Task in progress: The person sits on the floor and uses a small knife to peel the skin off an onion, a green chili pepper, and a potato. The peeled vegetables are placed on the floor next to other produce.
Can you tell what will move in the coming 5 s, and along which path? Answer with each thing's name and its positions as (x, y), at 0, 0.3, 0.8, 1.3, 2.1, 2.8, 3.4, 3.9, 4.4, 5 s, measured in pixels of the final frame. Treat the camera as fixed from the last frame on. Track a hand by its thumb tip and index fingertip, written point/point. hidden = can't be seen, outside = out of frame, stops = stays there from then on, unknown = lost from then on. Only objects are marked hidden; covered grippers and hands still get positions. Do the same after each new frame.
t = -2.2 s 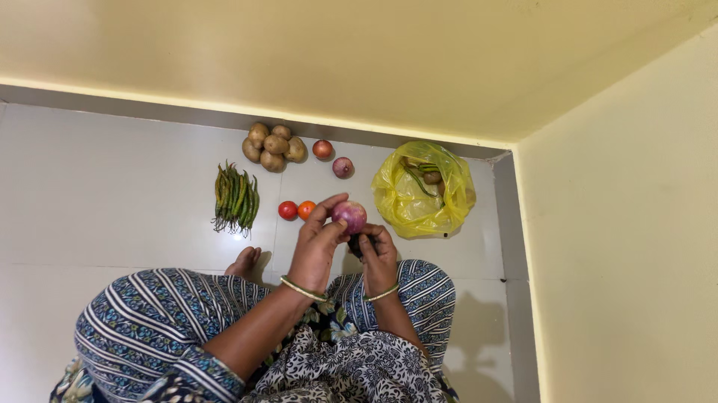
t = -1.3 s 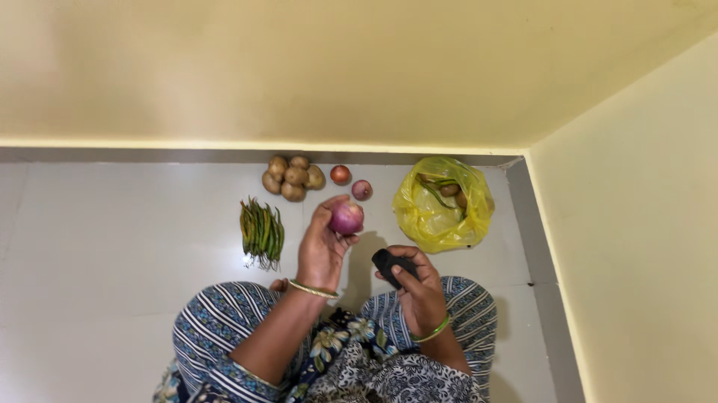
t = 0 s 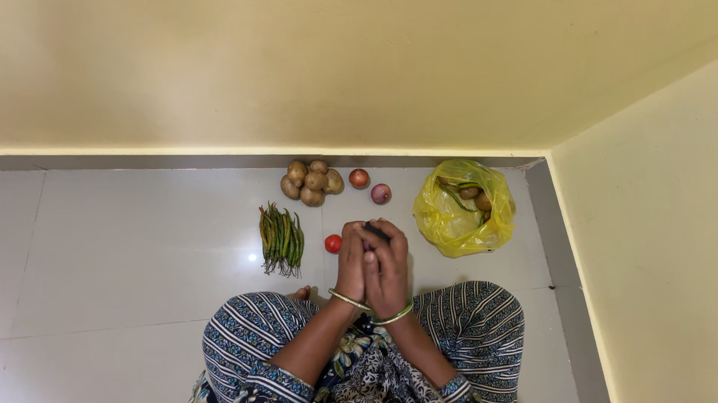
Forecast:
large purple onion: (367, 243) (369, 243) (372, 245) (371, 238) (369, 229) (382, 249) (374, 238) (381, 245) (382, 231) (382, 233)
small black cloth: (376, 232) (378, 231) (383, 230) (387, 229) (379, 240) (386, 230) (382, 244) (390, 230) (394, 241) hidden
left hand: (357, 228)/(369, 229) (362, 228)/(379, 235) (350, 226)/(370, 232) (364, 227)/(378, 232) (352, 221)/(366, 216) (373, 239)/(372, 218) (365, 229)/(379, 218) (365, 232)/(376, 226) (383, 230)/(379, 214) (386, 234)/(387, 220)
right hand: (369, 251)/(363, 230) (376, 245)/(365, 229) (387, 239)/(376, 223) (379, 244)/(376, 221) (382, 248)/(383, 220) (401, 232)/(383, 220) (385, 250)/(382, 224) (404, 235)/(388, 221) (400, 241)/(396, 222) (399, 248)/(394, 224)

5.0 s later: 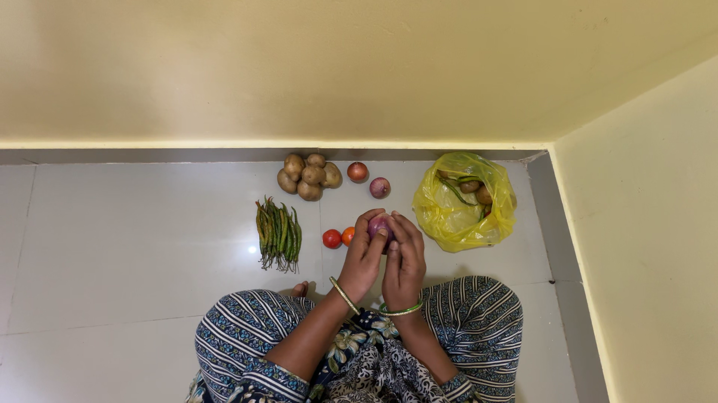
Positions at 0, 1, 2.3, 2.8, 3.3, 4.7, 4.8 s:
large purple onion: (378, 228) (384, 233) (377, 230) (382, 249) (365, 237) stops
small black cloth: hidden (396, 228) (383, 244) (379, 247) (375, 250) hidden hidden
left hand: (382, 229)/(384, 215) (374, 227)/(385, 213) (363, 221)/(376, 215) (364, 223)/(384, 235) (338, 215)/(358, 225) stops
right hand: (395, 243)/(390, 220) (401, 239)/(399, 217) (384, 246)/(392, 217) (398, 228)/(379, 219) (379, 248)/(380, 222) (383, 249)/(380, 223) (380, 253)/(377, 227)

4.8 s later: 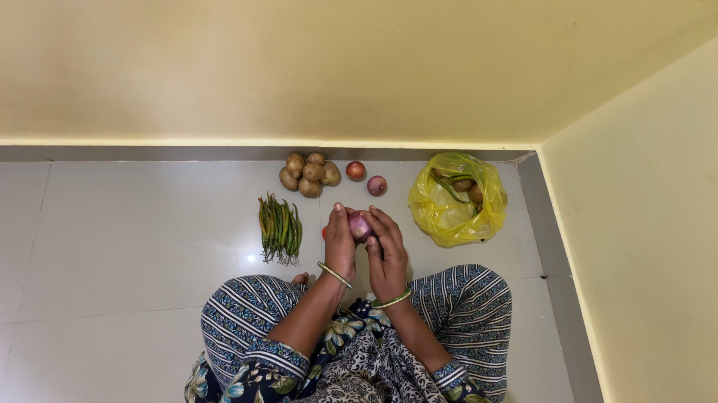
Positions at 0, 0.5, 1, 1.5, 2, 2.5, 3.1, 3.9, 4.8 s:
large purple onion: (359, 225) (370, 235) (369, 234) (369, 236) (368, 237) (377, 231) (400, 247) (379, 231) (391, 244)
left hand: (335, 207)/(355, 215) (359, 215)/(369, 226) (349, 212)/(366, 221) (367, 221)/(373, 232) (348, 214)/(366, 225) (368, 222)/(375, 223) (398, 242)/(393, 222) (390, 232)/(384, 218) (399, 255)/(385, 234)
right hand: (371, 238)/(368, 214) (376, 227)/(368, 215) (385, 227)/(373, 214) (380, 230)/(372, 217) (385, 232)/(374, 219) (381, 231)/(376, 212) (411, 224)/(395, 215) (408, 236)/(412, 224) (408, 230)/(396, 225)

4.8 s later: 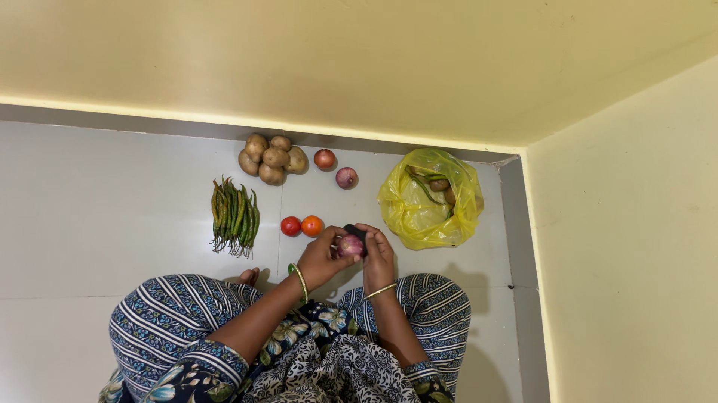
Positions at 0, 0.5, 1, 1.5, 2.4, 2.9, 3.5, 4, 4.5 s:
large purple onion: (350, 246) (345, 239) (341, 243) (344, 240) (346, 243) (338, 238) (347, 244) (341, 239) (339, 242)
left hand: (356, 259)/(346, 235) (353, 248)/(343, 224) (349, 258)/(341, 231) (349, 256)/(346, 224) (347, 260)/(345, 223) (348, 252)/(336, 220) (346, 262)/(345, 218) (346, 255)/(339, 223) (345, 257)/(338, 220)
right hand: (370, 232)/(358, 227) (367, 233)/(359, 223) (356, 236)/(351, 225) (364, 234)/(357, 225) (365, 233)/(353, 227) (352, 240)/(349, 228) (365, 232)/(352, 225) (356, 234)/(350, 224) (351, 237)/(347, 228)

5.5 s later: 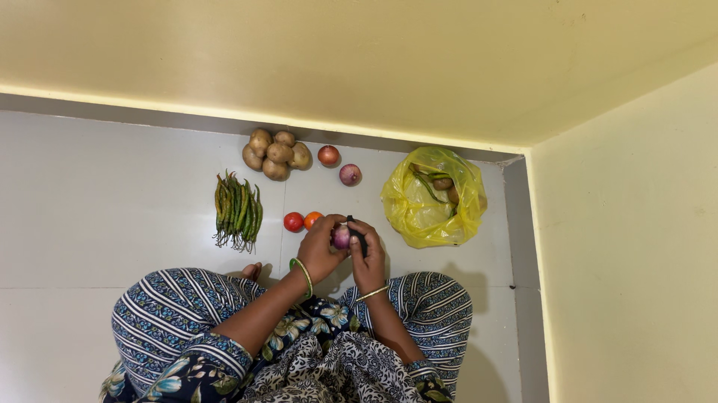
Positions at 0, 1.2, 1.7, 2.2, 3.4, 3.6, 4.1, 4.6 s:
large purple onion: (341, 236) (338, 239) (353, 246) (344, 232) (349, 238) (344, 238) (349, 244) (355, 251)
left hand: (349, 250)/(344, 219) (343, 249)/(338, 217) (351, 262)/(354, 222) (350, 248)/(345, 217) (348, 255)/(349, 224) (347, 254)/(343, 217) (342, 249)/(348, 217) (348, 258)/(364, 224)
right hand: (352, 238)/(351, 226) (347, 240)/(346, 227) (370, 229)/(359, 223) (361, 232)/(356, 221) (364, 230)/(354, 222) (355, 235)/(351, 222) (346, 240)/(348, 226) (366, 235)/(355, 230)

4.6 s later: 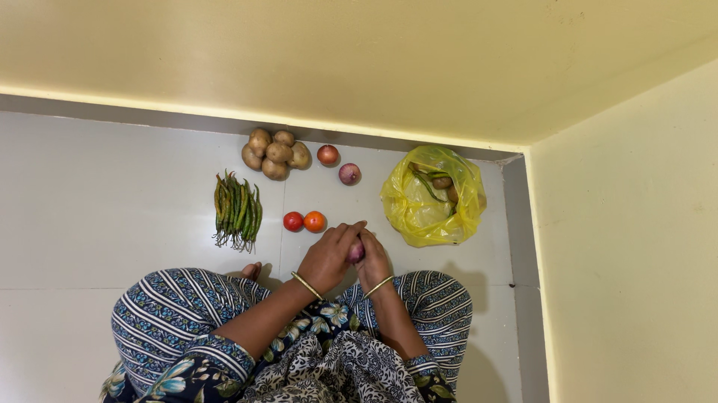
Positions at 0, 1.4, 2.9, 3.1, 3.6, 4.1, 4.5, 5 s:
large purple onion: (356, 250) (350, 247) (353, 245) (351, 237) (341, 230) (349, 242) (352, 238) (346, 233)
small black cloth: hidden hidden hidden hidden (350, 225) (358, 238) (363, 238) hidden
left hand: (349, 257)/(364, 223) (352, 262)/(352, 218) (356, 263)/(353, 216) (358, 257)/(349, 214) (346, 244)/(337, 218) (349, 257)/(351, 230) (358, 257)/(354, 224) (351, 250)/(349, 219)

